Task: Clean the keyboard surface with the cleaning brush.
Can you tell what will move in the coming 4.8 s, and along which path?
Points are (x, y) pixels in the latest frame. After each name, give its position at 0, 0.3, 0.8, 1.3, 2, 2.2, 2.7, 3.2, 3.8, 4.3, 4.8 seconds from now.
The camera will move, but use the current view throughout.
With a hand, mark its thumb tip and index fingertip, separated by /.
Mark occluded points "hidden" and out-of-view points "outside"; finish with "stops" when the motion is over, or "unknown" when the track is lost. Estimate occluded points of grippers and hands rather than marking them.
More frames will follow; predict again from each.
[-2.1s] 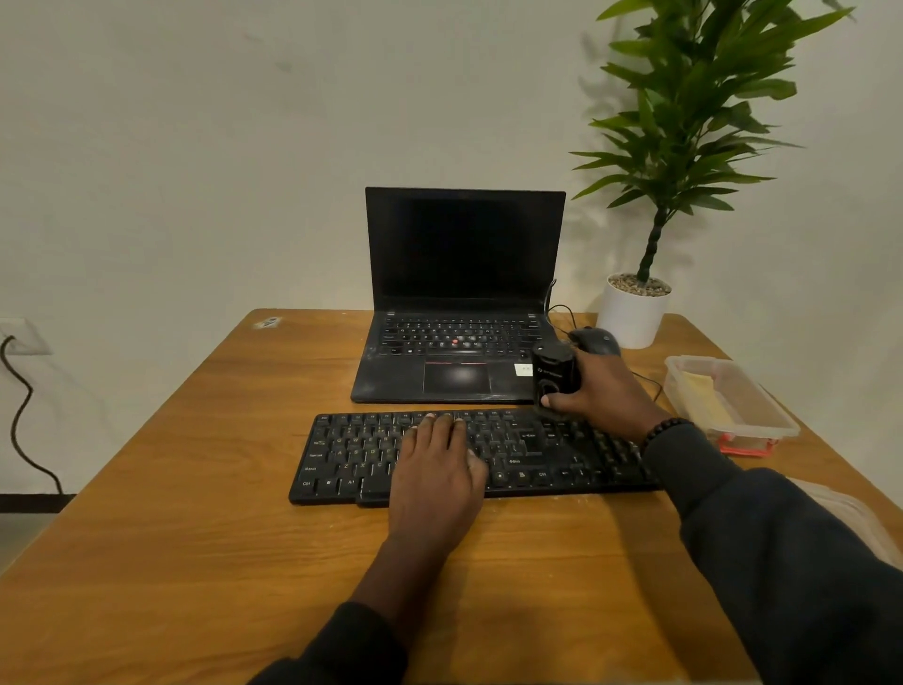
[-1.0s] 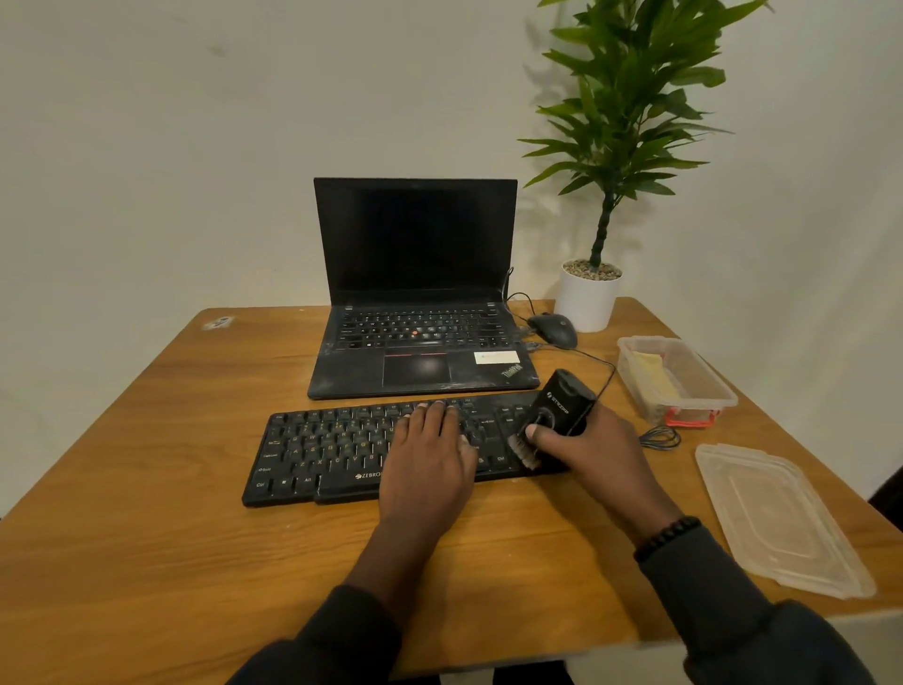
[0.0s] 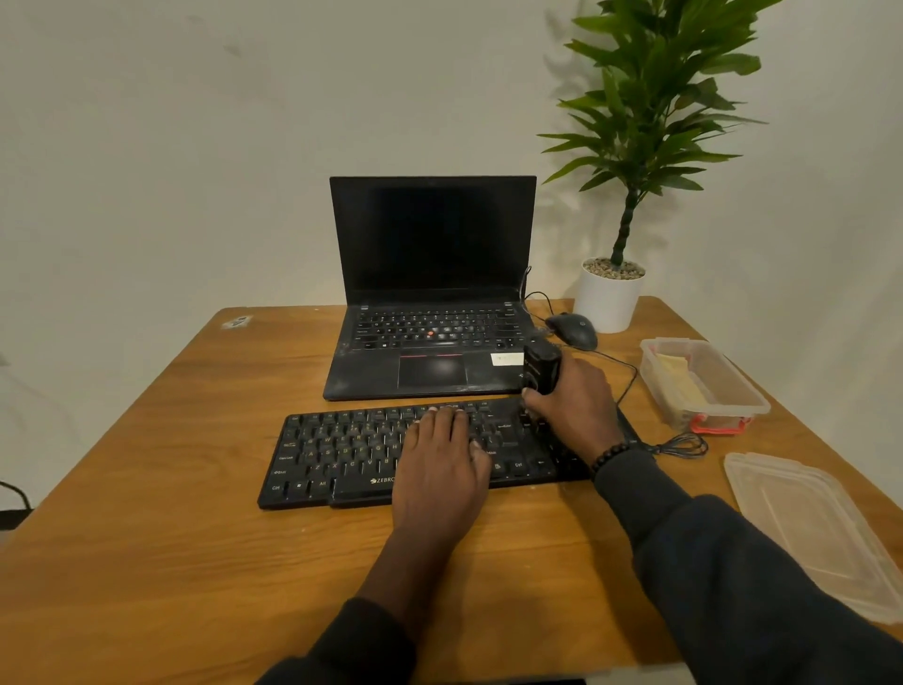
black cleaning brush: (540, 374) (543, 377) (572, 371) (604, 401) (553, 372) (604, 367) (667, 392) (719, 473) (726, 496) (704, 514) (709, 494)
left hand: (475, 442)/(461, 419) (476, 440)/(463, 416) (508, 442)/(494, 417) (505, 442)/(493, 419) (506, 441)/(492, 417) (507, 440)/(493, 415) (507, 443)/(493, 411) (512, 442)/(498, 423) (548, 456)/(524, 433) (548, 458)/(522, 435) (603, 425)/(599, 403)
right hand: (523, 390)/(543, 366) (526, 391)/(544, 367) (555, 390)/(577, 363) (582, 416)/(600, 385) (530, 388)/(548, 367) (587, 389)/(602, 364) (638, 395)/(644, 381) (700, 469)/(692, 471) (709, 476)/(716, 494) (694, 502)/(704, 510) (750, 406)/(745, 416)

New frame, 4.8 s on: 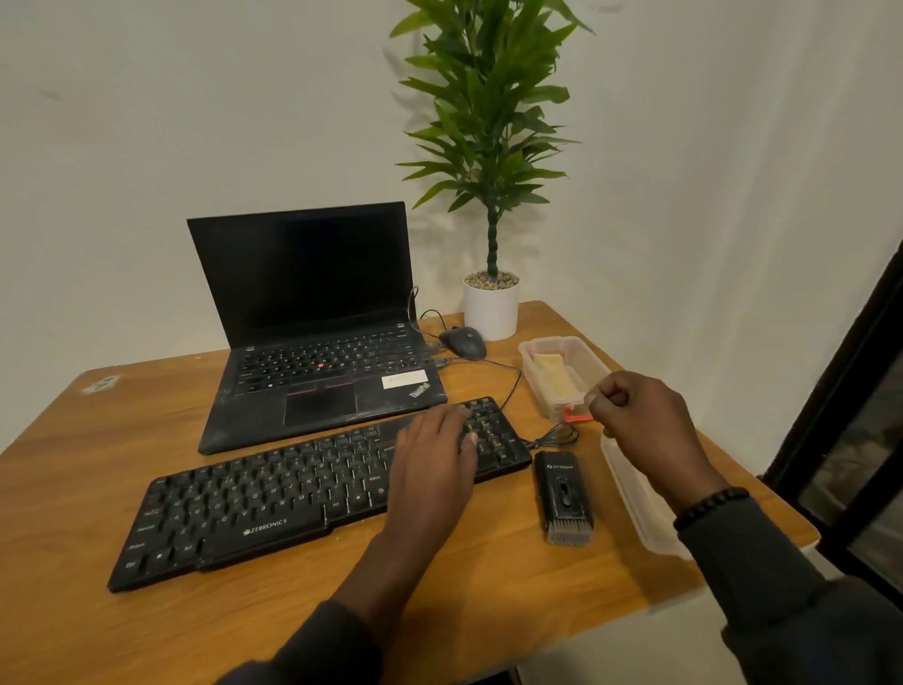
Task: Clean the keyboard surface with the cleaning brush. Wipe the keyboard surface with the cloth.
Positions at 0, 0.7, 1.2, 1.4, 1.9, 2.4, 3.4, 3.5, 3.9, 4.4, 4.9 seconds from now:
yellow cloth: (556, 377) (545, 366) (571, 327) (554, 369) (476, 397) (475, 415) (467, 399) (464, 403) (454, 440) (443, 429) (480, 491)
left hand: (473, 432)/(472, 410) (538, 380)/(531, 384) (490, 372)/(493, 366) (450, 420)/(441, 404) (450, 486)/(398, 421) stops
right hand: (592, 392)/(589, 401) (556, 383)/(560, 377) (570, 311)/(572, 309) (542, 337)/(542, 343) (474, 404)/(484, 388) (472, 414)/(475, 402) (467, 398)/(474, 392) (461, 404)/(466, 394) (444, 445)/(447, 420) (436, 421)/(438, 403) (448, 454)/(446, 447)

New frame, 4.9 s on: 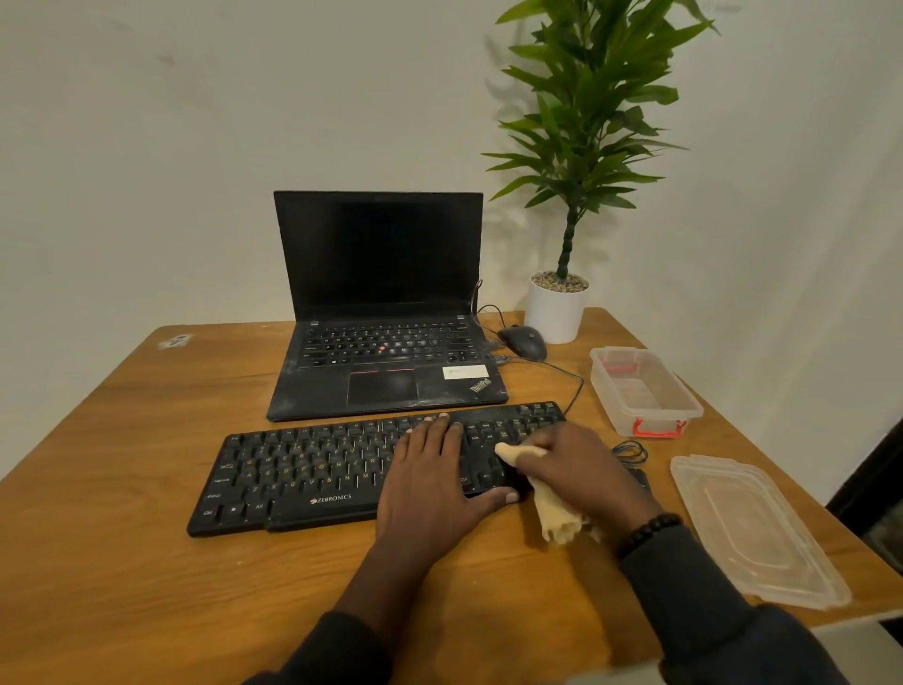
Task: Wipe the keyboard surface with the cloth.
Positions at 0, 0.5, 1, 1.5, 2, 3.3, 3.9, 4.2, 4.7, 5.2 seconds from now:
yellow cloth: (547, 497) (538, 478) (536, 491) (515, 477) (516, 445) (472, 408) (462, 418) (514, 444) (445, 430) (441, 464)
left hand: (516, 486)/(458, 414) (515, 485)/(458, 413) (516, 486)/(458, 412) (508, 494)/(442, 422) (510, 493)/(440, 417) (508, 487)/(435, 411) (508, 486)/(437, 412) (509, 486)/(436, 414) (432, 498)/(376, 422) (430, 496)/(374, 423)
right hand: (518, 455)/(513, 447) (523, 440)/(520, 436) (513, 449)/(508, 457) (482, 450)/(476, 435) (499, 412)/(491, 401) (475, 400)/(473, 390) (472, 410)/(460, 399) (510, 412)/(501, 395) (440, 432)/(444, 415) (437, 479)/(445, 433)

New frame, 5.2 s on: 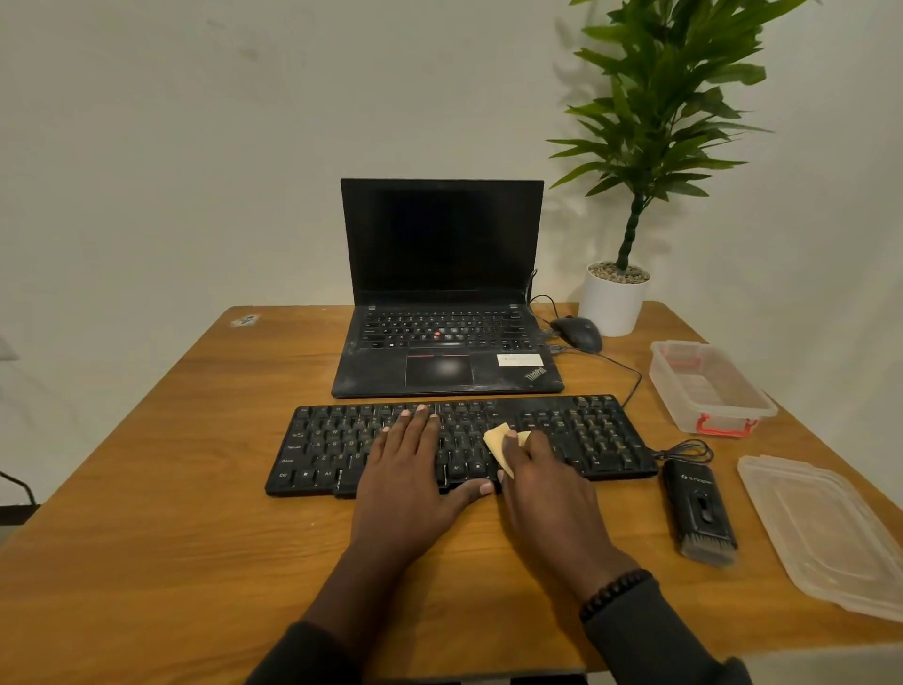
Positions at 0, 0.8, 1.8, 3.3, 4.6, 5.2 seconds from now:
yellow cloth: (502, 446) (477, 430) (520, 455) (458, 459) (364, 478) (432, 468)
left hand: (492, 476)/(436, 403) (478, 469)/(433, 402) (487, 479)/(424, 405) (407, 489)/(320, 424) (365, 488)/(271, 430) (358, 496)/(275, 439)
right hand: (499, 461)/(506, 417) (470, 437)/(480, 417) (519, 447)/(528, 419) (459, 450)/(471, 418) (352, 483)/(359, 456) (432, 414)/(433, 396)

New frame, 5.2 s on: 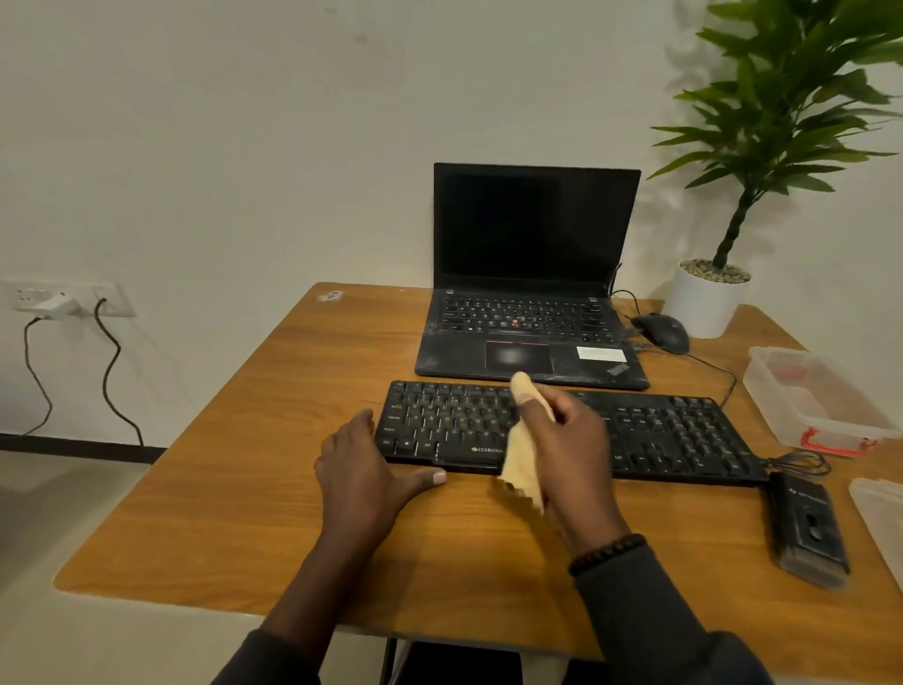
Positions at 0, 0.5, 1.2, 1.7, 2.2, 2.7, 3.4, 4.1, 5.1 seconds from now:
yellow cloth: (523, 449) (445, 427) (423, 414) (412, 410) (392, 400) (437, 429) (516, 402) (615, 410) (655, 440)
left hand: (445, 468)/(369, 406) (420, 464)/(385, 422) (375, 445)/(373, 436) (373, 444)/(371, 443) (374, 445)/(369, 444) (393, 360)/(383, 354) (407, 377)/(413, 380) (409, 381)/(411, 380) (420, 374)/(411, 375)
right hand: (527, 397)/(528, 379) (424, 431)/(434, 415) (409, 417)/(415, 398) (393, 379)/(390, 369) (392, 397)/(384, 376) (418, 393)/(394, 375) (543, 406)/(506, 388) (621, 421)/(602, 410) (667, 412)/(658, 400)

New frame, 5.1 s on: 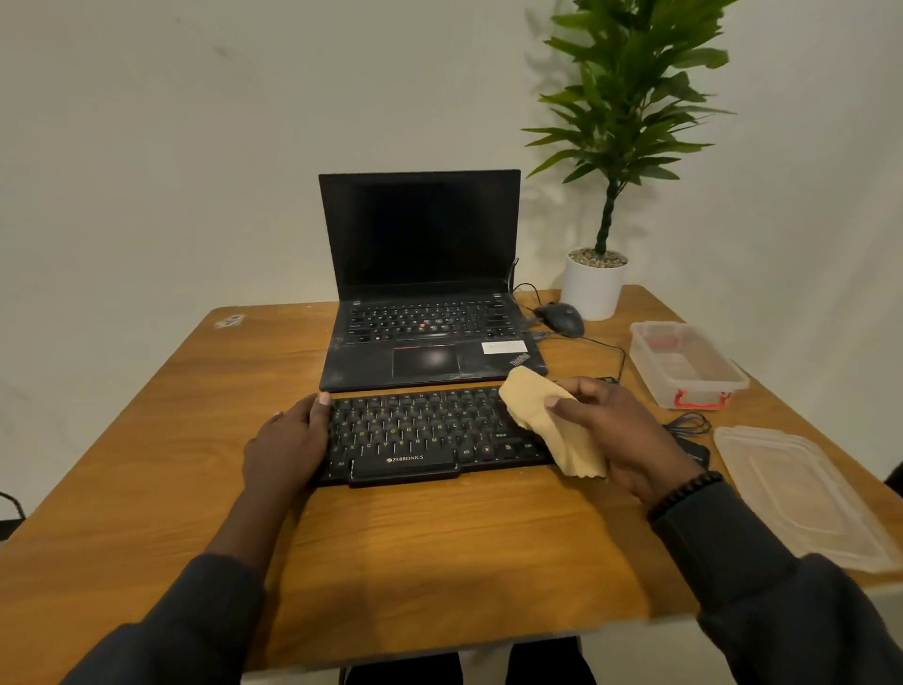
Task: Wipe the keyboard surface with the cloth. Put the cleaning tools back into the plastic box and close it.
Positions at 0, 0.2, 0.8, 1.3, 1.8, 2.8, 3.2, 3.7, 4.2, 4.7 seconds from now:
yellow cloth: (553, 422) (582, 460) (606, 517) (606, 517) (606, 517) (606, 517) (611, 523) (606, 475) (639, 384) (666, 342)
black wired keyboard: (470, 428) (470, 428) (477, 428) (451, 414) (429, 347) stops
left hand: (319, 393)/(315, 395) (327, 394)/(315, 392) (305, 399)/(271, 427) (279, 393)/(272, 422) (285, 320)/(294, 356) (438, 402)/(439, 402) (561, 478)/(548, 451) (577, 443)/(573, 425) (644, 333)/(638, 324) (677, 306)/(668, 285)
right hand: (548, 396)/(541, 386) (579, 426)/(568, 425) (623, 383)/(633, 383) (596, 364)/(608, 391) (553, 307)/(560, 319) (553, 405)/(562, 412) (571, 498)/(583, 478) (596, 429)/(586, 431) (670, 373)/(682, 345) (692, 342)/(695, 328)

